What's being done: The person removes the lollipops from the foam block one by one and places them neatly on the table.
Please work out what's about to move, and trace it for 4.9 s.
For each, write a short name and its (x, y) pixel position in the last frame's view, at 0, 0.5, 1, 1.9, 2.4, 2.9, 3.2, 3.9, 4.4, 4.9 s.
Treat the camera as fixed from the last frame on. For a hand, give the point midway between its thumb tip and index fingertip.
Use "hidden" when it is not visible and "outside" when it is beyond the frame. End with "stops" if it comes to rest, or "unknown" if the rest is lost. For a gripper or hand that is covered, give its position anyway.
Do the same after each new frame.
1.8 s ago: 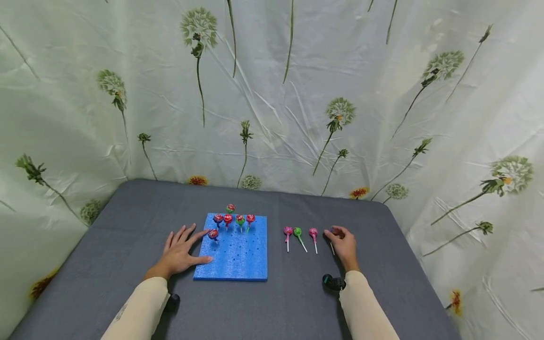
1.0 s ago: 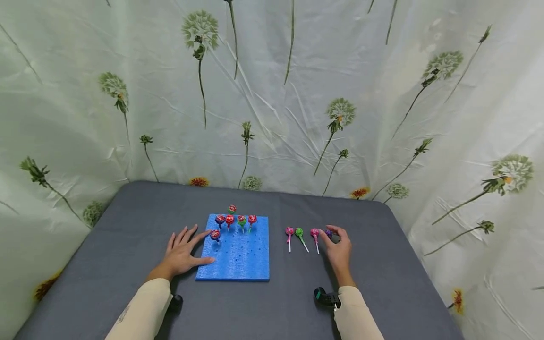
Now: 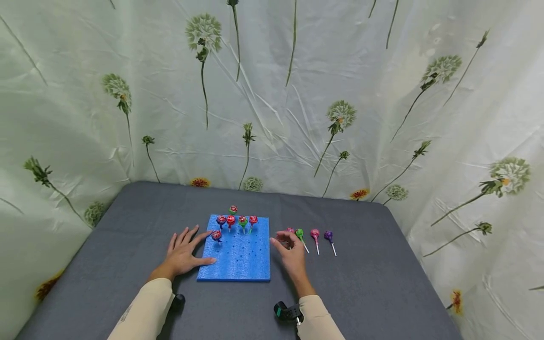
purple lollipop: (217, 237) (217, 237) (217, 237) (217, 237) (217, 236) (219, 234) (227, 233) (251, 231) (267, 231) (285, 231)
right hand: (272, 238) (248, 240) (233, 240) (210, 237) (210, 235) (212, 233) (220, 232) (245, 230) (263, 231) (282, 231)

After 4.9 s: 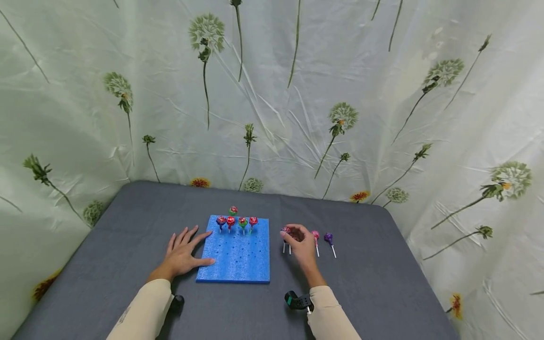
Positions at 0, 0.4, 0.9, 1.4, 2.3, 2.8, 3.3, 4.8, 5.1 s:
purple lollipop: (286, 232) (298, 234) (315, 234) (329, 233) (342, 234) stops
right hand: (282, 232) (294, 233) (311, 234) (326, 231) (338, 232) (337, 235) (336, 236) (316, 233) (297, 234)

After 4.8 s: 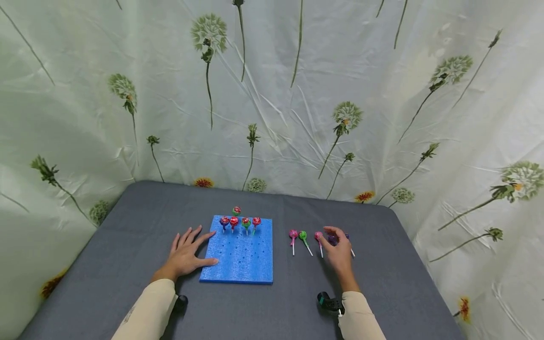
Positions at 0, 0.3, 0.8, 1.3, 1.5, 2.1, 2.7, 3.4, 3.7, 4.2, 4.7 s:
red lollipop with green stick: (257, 223) (257, 223) (257, 223) (257, 223) (257, 223) (257, 221) (264, 221) (275, 228) (284, 234) (295, 246) (298, 257)
right hand: (320, 234) (300, 235) (273, 236) (258, 227) (255, 223) (251, 221) (259, 219) (273, 227) (281, 233) (292, 245) (294, 258)

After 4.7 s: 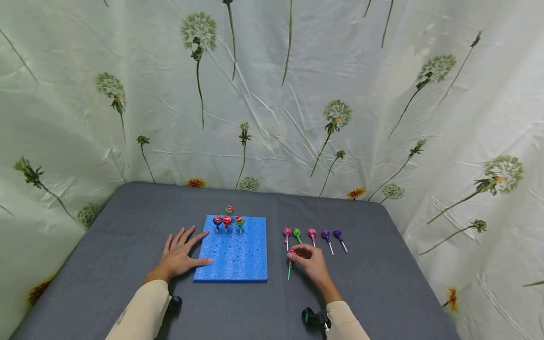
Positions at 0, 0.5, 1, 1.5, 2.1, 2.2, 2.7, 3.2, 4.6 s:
right hand: (287, 255) (285, 258) (284, 257) (285, 256) (289, 252) (286, 249) (262, 236) (242, 222) (236, 222)

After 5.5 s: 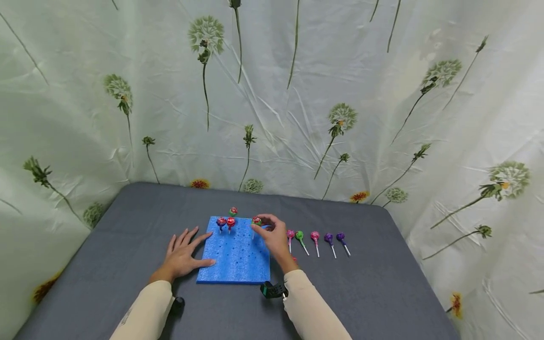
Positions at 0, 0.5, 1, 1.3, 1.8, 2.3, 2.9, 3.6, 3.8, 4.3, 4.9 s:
green lollipop: (257, 223) (274, 229) (290, 237) (300, 243) (306, 254) (307, 262) stops
right hand: (251, 222) (270, 228) (287, 238) (296, 243) (303, 254) (304, 261) (301, 261) (307, 258) (307, 254) (295, 245) (271, 231)

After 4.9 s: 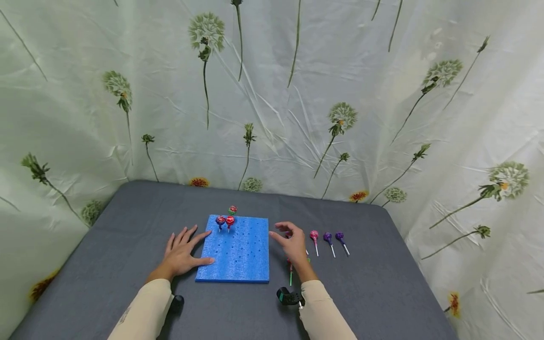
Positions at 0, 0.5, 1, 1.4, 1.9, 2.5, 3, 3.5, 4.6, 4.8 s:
red lollipop with white stick: (230, 222) (230, 222) (230, 222) (230, 221) (230, 221) (233, 218) (241, 222) (258, 229) (296, 242) (303, 246)
right hand: (271, 230) (250, 225) (233, 222) (226, 222) (225, 221) (228, 219) (237, 223) (254, 228) (293, 243) (300, 247)

